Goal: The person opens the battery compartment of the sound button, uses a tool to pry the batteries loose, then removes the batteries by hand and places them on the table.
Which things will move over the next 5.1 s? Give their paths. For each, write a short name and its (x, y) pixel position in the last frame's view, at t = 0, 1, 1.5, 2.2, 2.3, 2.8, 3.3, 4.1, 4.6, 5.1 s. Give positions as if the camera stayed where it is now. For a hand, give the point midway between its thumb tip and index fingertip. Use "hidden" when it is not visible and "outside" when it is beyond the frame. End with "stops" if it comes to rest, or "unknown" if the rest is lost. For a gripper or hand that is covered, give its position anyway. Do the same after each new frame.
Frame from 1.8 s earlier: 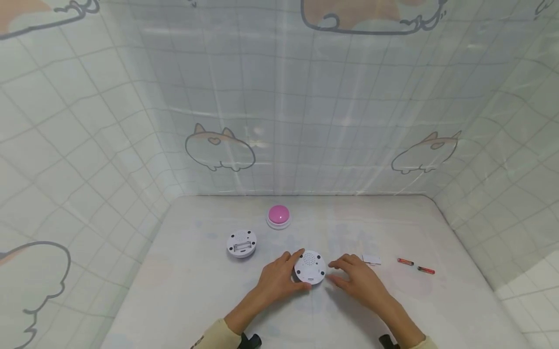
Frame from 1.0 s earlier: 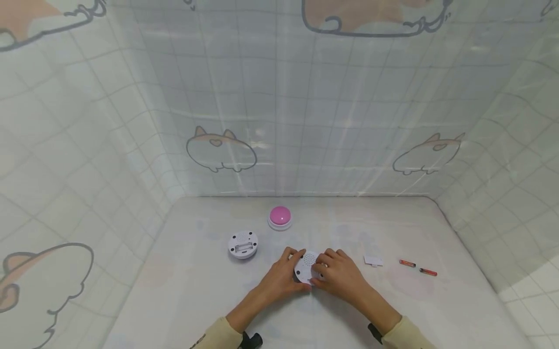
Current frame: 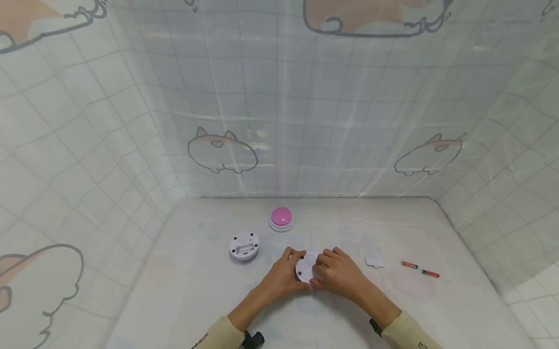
white battery cover: (308, 276) (310, 273) (312, 276) (332, 266) (339, 263) (352, 257) stops
yellow-handled screwdriver: hidden hidden hidden (369, 295) (369, 295) (369, 295) (369, 295) (369, 295) (366, 292) (365, 276)
right hand: (306, 280) (306, 280) (307, 282) (326, 273) (334, 269) (348, 262) (349, 260) (359, 283) (358, 299) (359, 284)

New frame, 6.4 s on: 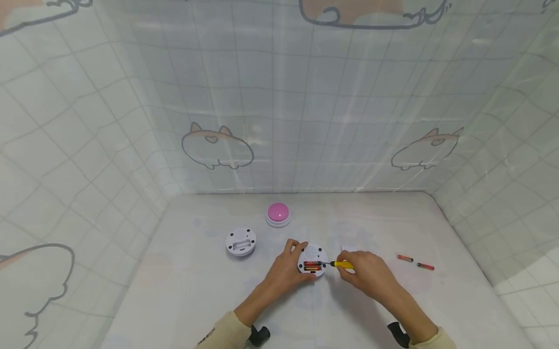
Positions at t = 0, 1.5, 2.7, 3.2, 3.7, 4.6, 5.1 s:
yellow-handled screwdriver: (341, 265) (348, 260) (343, 263) (343, 263) (341, 262) (353, 262) (364, 284)
right hand: (332, 270) (337, 264) (333, 269) (332, 269) (330, 268) (345, 269) (359, 291)

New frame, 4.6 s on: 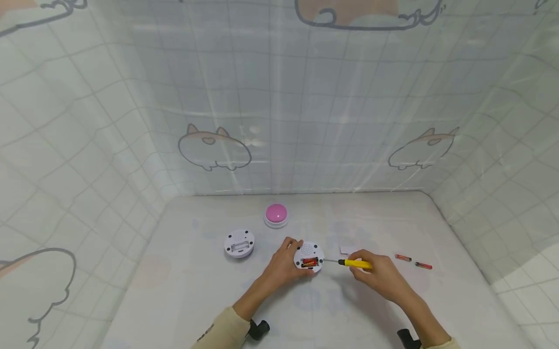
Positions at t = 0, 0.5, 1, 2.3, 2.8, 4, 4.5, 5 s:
yellow-handled screwdriver: (351, 263) (363, 284) (360, 293) stops
red battery: (309, 261) (309, 261) (309, 261) (309, 261) (309, 261) (311, 263) (326, 259) (363, 261)
right hand: (344, 269) (358, 291) (359, 302) (331, 269) (314, 261) (311, 266) (325, 263) (363, 265)

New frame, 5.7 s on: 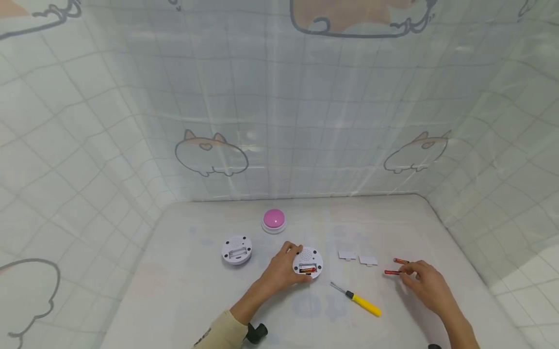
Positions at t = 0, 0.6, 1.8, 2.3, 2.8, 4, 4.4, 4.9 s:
white round sound button: (307, 264) (307, 264) (307, 263) (307, 263) (307, 263) (304, 266) (288, 272) (263, 289)
red battery: (307, 270) (307, 270) (307, 270) (307, 270) (307, 270) (308, 272) (337, 269) (382, 275)
left hand: (300, 264) (300, 264) (300, 264) (300, 264) (301, 264) (297, 268) (281, 275) (255, 293)
right hand: (396, 279) (395, 281) (381, 274) (335, 268) (301, 271) (302, 276) (332, 276) (378, 282)

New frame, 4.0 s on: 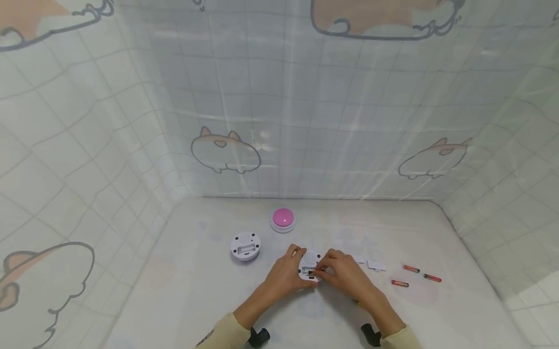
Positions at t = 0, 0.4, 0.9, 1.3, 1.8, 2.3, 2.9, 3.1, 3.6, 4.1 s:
white round sound button: (311, 267) (295, 272) (269, 287) (251, 291) (235, 291) (223, 291) stops
red battery: (315, 273) (344, 272) (391, 282) (417, 287) (429, 291) (430, 295) (430, 296) (429, 296) (425, 294) hidden
left hand: (304, 269) (288, 275) (262, 290) (244, 295) (228, 295) (215, 294) (209, 295) (209, 294) (213, 285) (226, 264)
right hand: (309, 277) (339, 279) (386, 288) (411, 293) (425, 296) (425, 298) (426, 301) (426, 302) (417, 291) (380, 264)

